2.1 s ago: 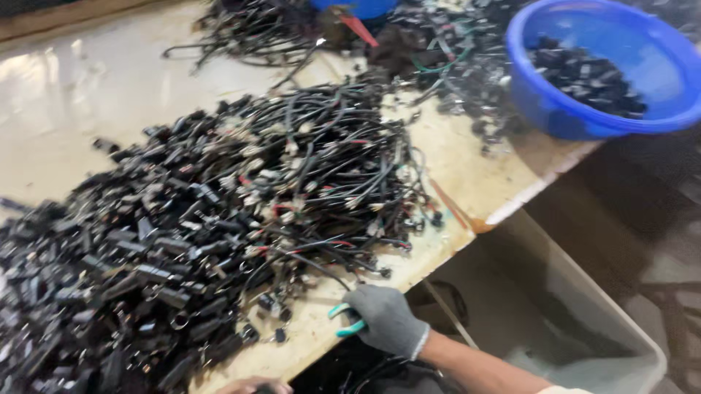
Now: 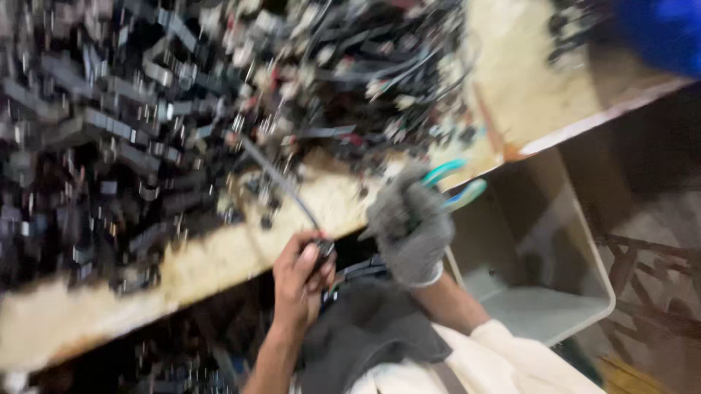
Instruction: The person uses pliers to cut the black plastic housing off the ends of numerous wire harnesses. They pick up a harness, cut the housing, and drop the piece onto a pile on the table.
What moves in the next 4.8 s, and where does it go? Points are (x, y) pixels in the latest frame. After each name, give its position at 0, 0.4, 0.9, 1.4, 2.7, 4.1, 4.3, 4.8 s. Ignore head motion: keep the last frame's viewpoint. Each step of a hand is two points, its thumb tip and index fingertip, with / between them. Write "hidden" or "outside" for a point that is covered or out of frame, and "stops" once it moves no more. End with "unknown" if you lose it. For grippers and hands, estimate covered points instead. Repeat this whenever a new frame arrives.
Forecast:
teal-handled pliers: (447, 186) (425, 202) (423, 200) (445, 218) (371, 226) (425, 219) (408, 206) (328, 160)
black wire harness: (280, 183) (292, 202) (298, 206) (302, 220) hidden hidden hidden hidden
black key switch barrel: (323, 252) (336, 267) (341, 273) (348, 282) hidden hidden hidden hidden
black wire harness: hidden hidden hidden hidden (358, 153) (334, 194) (328, 197) (363, 262)
black key switch barrel: hidden (229, 228) (229, 228) (229, 228) (229, 226) (333, 284) (335, 285) hidden
left hand: (304, 252)/(316, 242) (325, 267)/(336, 251) (333, 276)/(341, 262) (339, 289)/(342, 269) (237, 237)/(226, 224) (342, 291)/(336, 268) (347, 292)/(339, 269) (381, 322)/(396, 287)
right hand: (408, 195)/(401, 200) (401, 207)/(386, 209) (406, 209)/(393, 212) (422, 225)/(410, 233) (383, 221)/(380, 210) (389, 238)/(389, 238) (375, 237)/(377, 237) (318, 163)/(317, 146)

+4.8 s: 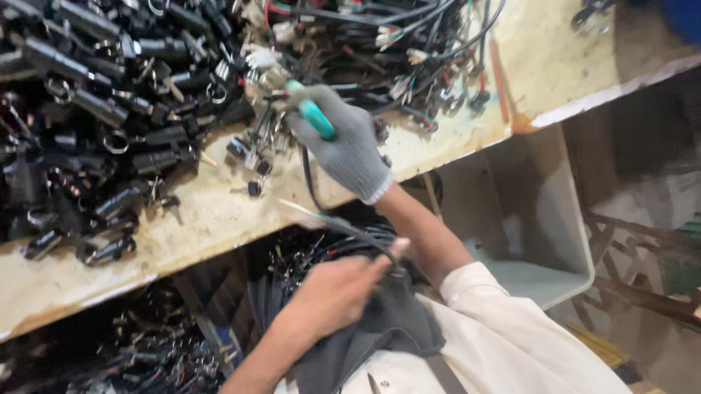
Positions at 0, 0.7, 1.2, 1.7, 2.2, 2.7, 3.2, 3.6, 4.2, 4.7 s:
teal-handled pliers: (313, 114) (286, 137) (344, 130) (338, 161) (332, 174) (319, 173) (338, 175) (337, 177) (330, 267) (351, 223)
black wire harness: (308, 175) (320, 178) (292, 173) (275, 126) (271, 138) (259, 137) (278, 143) (283, 148) (246, 238) (249, 224)
black key switch barrel: hidden (244, 155) (231, 156) (152, 238) (259, 235) (262, 215) (269, 215) (268, 213) hidden hidden
left hand: (365, 291)/(383, 256) (262, 181)/(241, 148) (237, 171)/(217, 143) (141, 229)/(122, 226) (260, 225)/(271, 224) (271, 205)/(282, 205) (278, 205)/(286, 204) (274, 206)/(283, 198) (310, 231)/(315, 215) (308, 229)/(314, 214)
right hand: (302, 117)/(302, 96) (294, 124)/(286, 110) (332, 143)/(334, 128) (330, 154)/(334, 131) (338, 170)/(343, 161) (327, 172)/(330, 157) (346, 169)/(353, 157) (358, 185)/(354, 158) (328, 249)/(316, 241) (333, 246)/(327, 233)

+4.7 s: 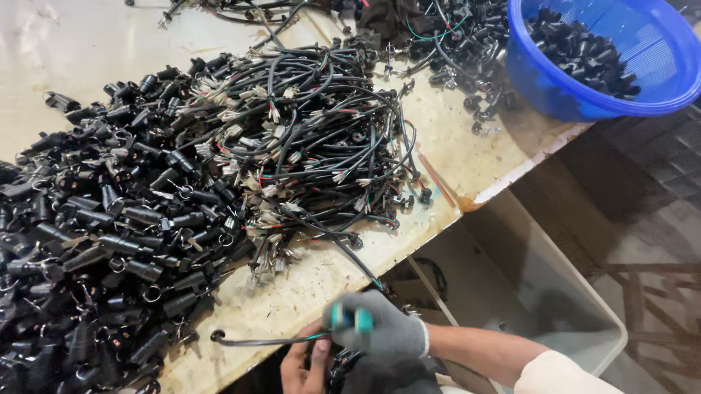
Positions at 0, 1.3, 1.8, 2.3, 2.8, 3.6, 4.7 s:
teal-handled pliers: (350, 318) (375, 244) (350, 284) (380, 295) (363, 288) (369, 241) (359, 231)
black wire harness: (268, 343) (316, 359) hidden hidden hidden hidden hidden
black wire harness: (350, 256) (332, 238) (329, 242) (343, 243) (334, 241) (325, 222) (274, 300)
black key switch barrel: hidden hidden hidden (248, 275) (237, 326) (304, 331) hidden
left hand: (324, 339)/(327, 324) (333, 350)/(330, 317) (245, 277)/(228, 254) (254, 286)/(235, 270) (232, 334)/(231, 303) (309, 335)/(313, 316) (344, 310)/(340, 291)
right hand: (340, 343)/(332, 332) (362, 255)/(359, 241) (361, 284)/(359, 262) (386, 294)/(386, 274) (373, 289)/(361, 269) (359, 257)/(357, 244) (340, 265)/(339, 259)

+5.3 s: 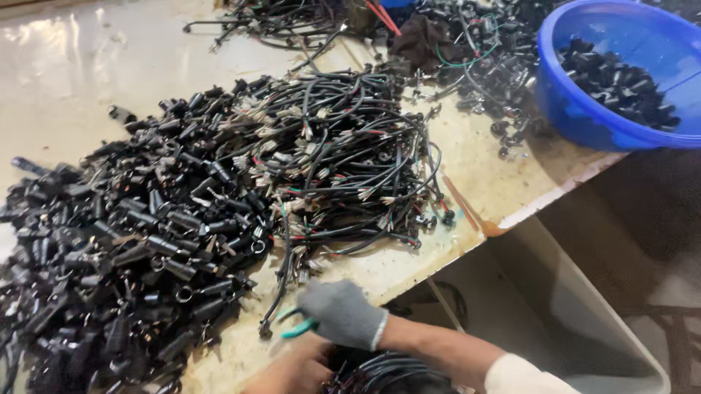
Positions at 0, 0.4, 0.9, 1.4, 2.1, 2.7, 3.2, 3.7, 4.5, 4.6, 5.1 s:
teal-handled pliers: (297, 323) (257, 342) (371, 284) (369, 280) (353, 311) (350, 317) (363, 316) (365, 321) (371, 285) (381, 257) (363, 331)
black wire harness: hidden hidden (338, 230) (341, 228) (324, 260) (320, 270) (336, 278) (339, 279) (320, 262) (327, 243) (318, 303)
black key switch barrel: hidden hidden (234, 329) (260, 347) (312, 352) (307, 359) (307, 360) (308, 373) (329, 351) (334, 351) (338, 357)
left hand: (315, 348)/(302, 326) (225, 302)/(210, 292) (259, 318)/(247, 306) (255, 337)/(264, 318) (329, 338)/(319, 327) (330, 354)/(319, 346) (320, 365)/(320, 352) (330, 371)/(327, 359) (332, 360)/(336, 339) (337, 358)/(343, 337) (348, 356)/(344, 336)
right hand: (296, 321)/(298, 307) (265, 349)/(267, 321) (372, 286)/(364, 266) (371, 283)/(370, 272) (335, 325)/(335, 320) (338, 360)/(329, 344) (339, 343)/(334, 336) (350, 358)/(339, 346) (370, 292)/(366, 269) (370, 287)/(365, 265) (357, 344)/(354, 334)

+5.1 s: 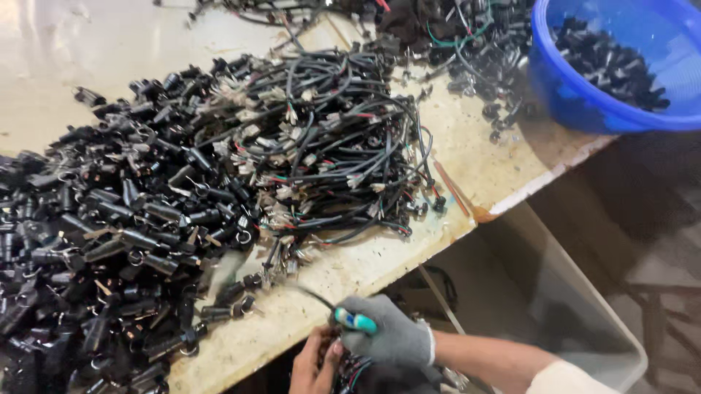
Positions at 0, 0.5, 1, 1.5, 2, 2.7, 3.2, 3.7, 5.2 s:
teal-handled pliers: (353, 321) (357, 318) (397, 277) (421, 223) (354, 250) (425, 207) (365, 268) (347, 316) (415, 286)
black wire harness: (307, 292) (311, 285) (293, 296) (406, 331) hidden hidden hidden hidden hidden
black key switch barrel: (328, 345) (331, 346) (337, 357) hidden hidden hidden hidden hidden hidden
black wire harness: hidden hidden hidden hidden hidden (331, 250) (296, 272) (283, 299) (280, 334)
black key switch barrel: hidden hidden hidden (220, 315) (219, 309) (204, 332) (324, 356) (281, 320) (324, 362)
left hand: (338, 344)/(334, 324) (337, 346)/(335, 327) (344, 355)/(342, 342) (352, 371)/(350, 335) (241, 311)/(224, 286) (227, 327)/(196, 320) (314, 349)/(331, 337) (291, 321)/(283, 302) (343, 364)/(336, 343)
right hand: (346, 333)/(344, 323) (342, 340)/(341, 326) (386, 282)/(373, 291) (395, 216)/(393, 212) (356, 233)/(352, 225) (408, 203)/(406, 189) (361, 264)/(359, 244) (352, 313)/(346, 301) (362, 327)/(368, 322)

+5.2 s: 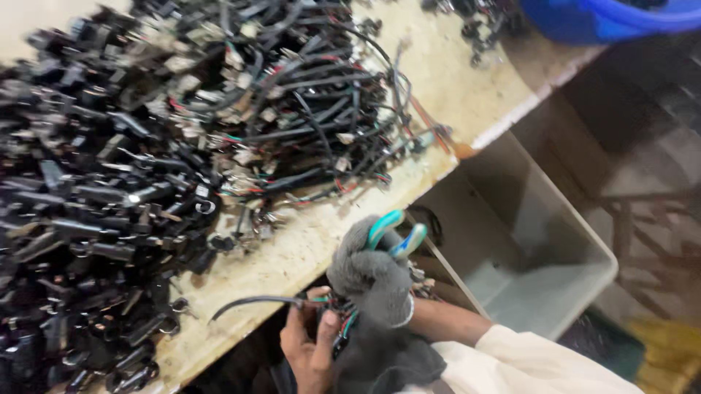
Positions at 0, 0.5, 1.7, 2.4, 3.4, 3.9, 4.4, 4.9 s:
teal-handled pliers: (395, 235) (354, 302) (436, 149) (398, 186) (377, 210) (393, 195) (352, 308) (403, 222)
black wire harness: (263, 299) (267, 272) hidden hidden hidden hidden hidden hidden
black wire harness: hidden hidden hidden (340, 195) (325, 239) (342, 237) (314, 383) (299, 322)
black key switch barrel: (204, 259) (204, 259) (204, 259) hidden (229, 309) (330, 290) (322, 309) (333, 308)
left hand: (331, 318)/(322, 298) (330, 306)/(332, 280) (327, 333)/(328, 303) (247, 254)/(232, 244) (249, 302)/(217, 298) (331, 298)/(340, 275) (339, 305)/(335, 286) (332, 318)/(335, 296)
right hand: (345, 283)/(350, 278) (343, 302)/(322, 288) (421, 155)/(425, 141) (396, 190)/(411, 181) (382, 209)/(382, 195) (388, 198)/(393, 195) (347, 308)/(329, 295) (395, 229)/(373, 248)

